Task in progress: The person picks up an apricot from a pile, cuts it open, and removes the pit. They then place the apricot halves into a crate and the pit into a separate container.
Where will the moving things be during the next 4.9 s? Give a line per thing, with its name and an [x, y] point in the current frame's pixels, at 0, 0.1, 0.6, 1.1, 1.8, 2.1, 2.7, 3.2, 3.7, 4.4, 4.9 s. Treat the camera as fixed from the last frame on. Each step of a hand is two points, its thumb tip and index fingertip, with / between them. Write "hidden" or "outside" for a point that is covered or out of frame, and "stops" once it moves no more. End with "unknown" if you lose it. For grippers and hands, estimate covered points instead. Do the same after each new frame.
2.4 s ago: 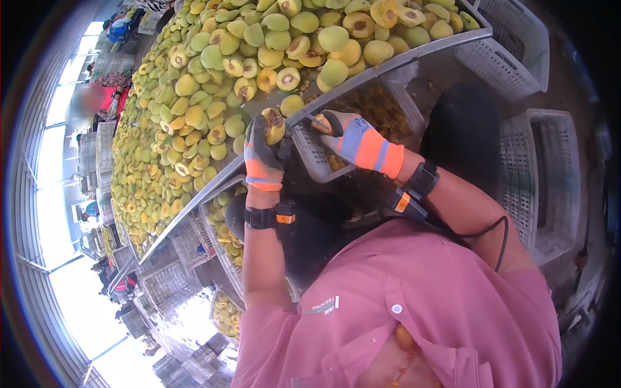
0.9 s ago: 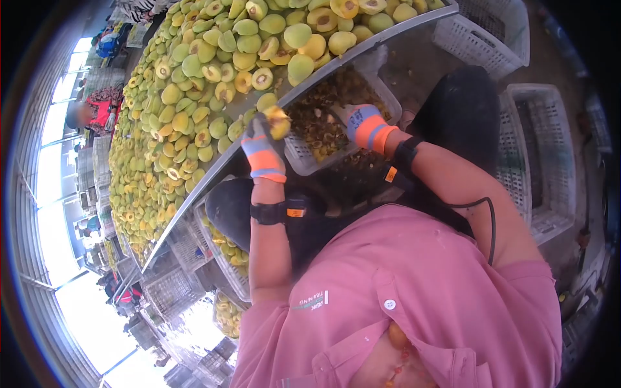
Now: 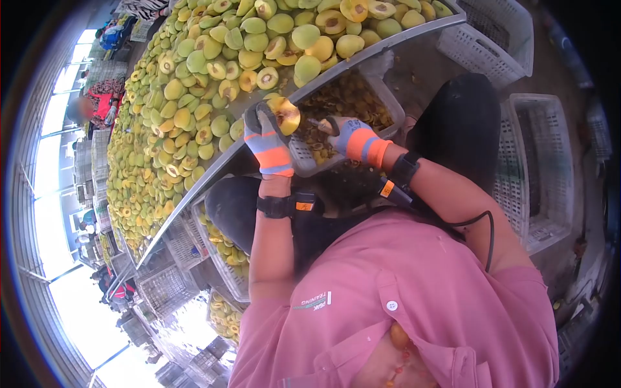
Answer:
wooden-handled pitting knife: [323, 125] [325, 107] [307, 109] [307, 129] [312, 160] [314, 154] [320, 135] [319, 151] [312, 147] [292, 146] [290, 138]
blemished yellow apricot half: [285, 115] [282, 117] [289, 122] [295, 124] [308, 149] [300, 132] [210, 213] hidden hidden hidden hidden
pale yellow apricot half: hidden hidden hidden hidden hidden hidden hidden hidden hidden [200, 153] [265, 144]
left hand: [262, 108]/[269, 103] [262, 110]/[267, 105] [291, 120]/[282, 107] [280, 115]/[288, 110] [301, 132]/[309, 139] [290, 124]/[300, 124] [196, 211]/[196, 204] [242, 258]/[243, 260] [195, 155]/[189, 158] [208, 155]/[204, 145] [248, 149]/[258, 129]
right hand: [327, 136]/[325, 127] [323, 122]/[319, 111] [299, 125]/[296, 120] [305, 145]/[308, 148] [316, 177]/[309, 176] [326, 178]/[318, 177] [319, 158]/[322, 155] [315, 166]/[322, 164] [313, 161]/[314, 155] [290, 161]/[287, 156] [289, 155]/[291, 148]

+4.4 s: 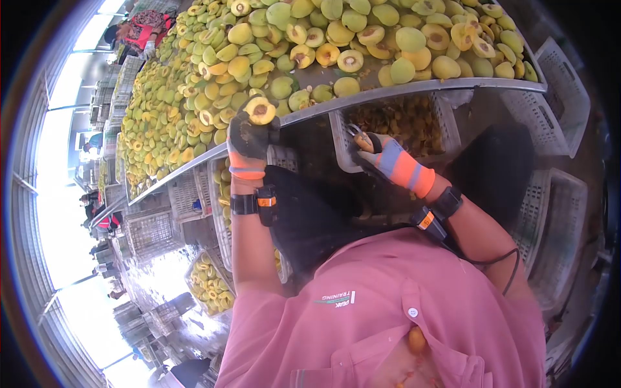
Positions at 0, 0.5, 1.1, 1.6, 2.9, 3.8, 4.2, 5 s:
wooden-handled pitting knife: [362, 141] [366, 133] [365, 140] [367, 138] [377, 148] [395, 158] [392, 163] [389, 177]
pale yellow apricot half: [259, 111] [346, 131] [359, 136] [352, 134] hidden hidden hidden hidden
left hand: [268, 116]/[266, 104] [329, 129]/[341, 111] [351, 125]/[358, 118] [359, 131]/[352, 112] [367, 121]/[373, 115] [371, 152]/[373, 143] [369, 142]/[369, 141] [358, 160]/[368, 156]
right hand: [356, 155]/[352, 149] [360, 150]/[362, 143] [362, 157]/[360, 151] [359, 157]/[360, 156] [371, 162]/[360, 156] [393, 180]/[384, 170] [388, 177]/[380, 168] [397, 193]/[385, 191]

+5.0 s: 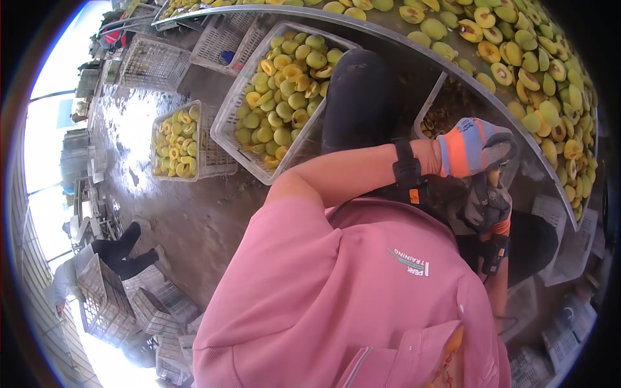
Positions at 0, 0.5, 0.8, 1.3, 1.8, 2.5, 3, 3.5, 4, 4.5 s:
wooden-handled pitting knife: [493, 178] [470, 162] [472, 160] [471, 158] [492, 155] [507, 145] [500, 147] stops
green-skinned apricot half: [485, 82] [485, 82] [485, 82] [485, 82] [489, 93] [494, 113] [501, 128] [488, 136] [487, 131] [500, 134]
left hand: [509, 150]/[507, 152] [306, 68]/[308, 68] [298, 120]/[291, 107] [277, 89]/[280, 86] [498, 95]/[493, 67] [507, 93]/[512, 105] [517, 119]/[516, 120] [503, 125]/[504, 129] [503, 120]/[503, 126] [519, 130]/[516, 130]
right hand: [491, 195]/[478, 184] [462, 165]/[460, 171] [460, 161]/[456, 163] [458, 161]/[457, 164] [482, 160]/[479, 160] [500, 149]/[498, 145] [493, 155]/[493, 147] [486, 156]/[483, 152] [488, 154]/[485, 148] [490, 152]/[490, 148]

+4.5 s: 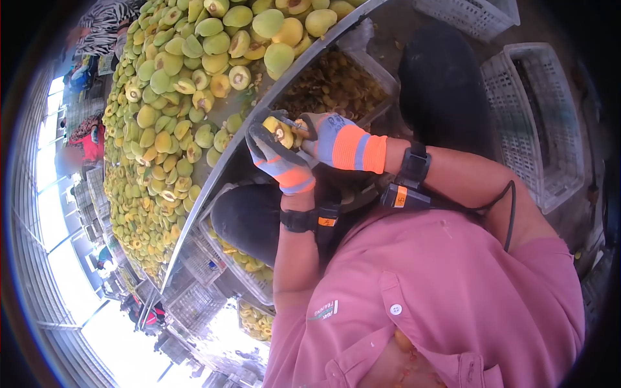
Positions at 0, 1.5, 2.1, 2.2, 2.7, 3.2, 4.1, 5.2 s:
wooden-handled pitting knife: [301, 128] [305, 149] [313, 160] [314, 165] [299, 149] [298, 110] [293, 129] [285, 135]
green-skinned apricot half: [279, 132] hidden [292, 150] [299, 152] [274, 155] hidden hidden hidden
left hand: [260, 126]/[271, 114] [276, 134]/[281, 126] [289, 147]/[296, 134] [290, 147]/[300, 136] [260, 151]/[266, 138] [223, 247]/[217, 247] [195, 172]/[179, 165] [258, 140]/[262, 128]
right hand: [301, 145]/[303, 134] [308, 167]/[300, 164] [324, 184]/[316, 185] [325, 188]/[319, 192] [308, 159]/[301, 176] [294, 119]/[297, 125] [290, 142]/[303, 150] [282, 152]/[287, 148]

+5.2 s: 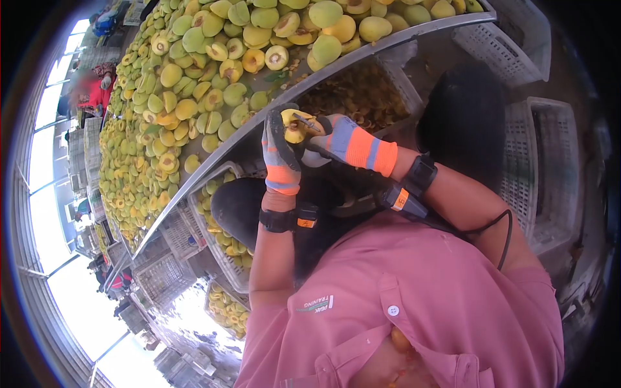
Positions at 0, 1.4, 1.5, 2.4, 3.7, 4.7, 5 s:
wooden-handled pitting knife: [313, 126] [333, 165] [333, 168] [336, 130] [306, 128] [316, 136] [316, 141]
yellow-green apricot half: [295, 125] [325, 148] [324, 150] hidden hidden hidden hidden
orange-fleshed apricot half: hidden hidden hidden hidden [266, 132] [294, 132] [297, 140]
left hand: [288, 123]/[293, 112] [317, 141]/[328, 133] [301, 136]/[328, 135] [174, 158]/[166, 156] [274, 131]/[253, 114] [285, 126]/[287, 114] [305, 134]/[299, 117]
right hand: [306, 142]/[310, 139] [343, 184]/[342, 190] [343, 184]/[342, 194] [324, 140]/[333, 150] [297, 144]/[295, 141] [315, 156]/[319, 150] [313, 157]/[321, 152]

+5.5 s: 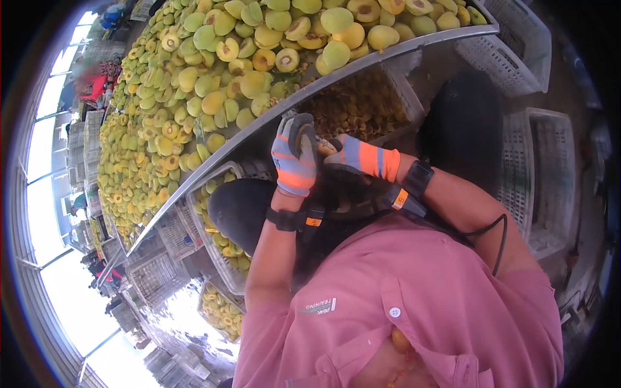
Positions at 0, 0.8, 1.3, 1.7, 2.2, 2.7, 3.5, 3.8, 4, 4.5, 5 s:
wooden-handled pitting knife: [325, 147] [312, 162] [320, 168] [316, 164] [312, 173] [331, 130] [312, 156] [227, 260] [236, 259] [249, 231] [252, 250]
orange-fleshed apricot half: hidden hidden [306, 161] [300, 153] [301, 159] [303, 162] [237, 264] [221, 268] [221, 267] [225, 268] [223, 262]
left hand: [305, 129]/[308, 118] [289, 148]/[291, 140] [298, 143]/[307, 139] [278, 138]/[291, 135] [280, 142]/[301, 141] [275, 137]/[298, 138] [230, 269]/[227, 259] [224, 273]/[215, 265] [221, 271]/[217, 257] [225, 270]/[217, 263] [220, 265]/[211, 253]
right hand: [324, 165]/[326, 167] [313, 181]/[317, 178] [326, 182]/[322, 192] [320, 181]/[323, 187] [321, 179]/[325, 193] [327, 141]/[325, 148] [311, 171]/[311, 163] [231, 273]/[222, 262] [240, 269]/[230, 257] [257, 248]/[254, 237] [259, 266]/[258, 260]

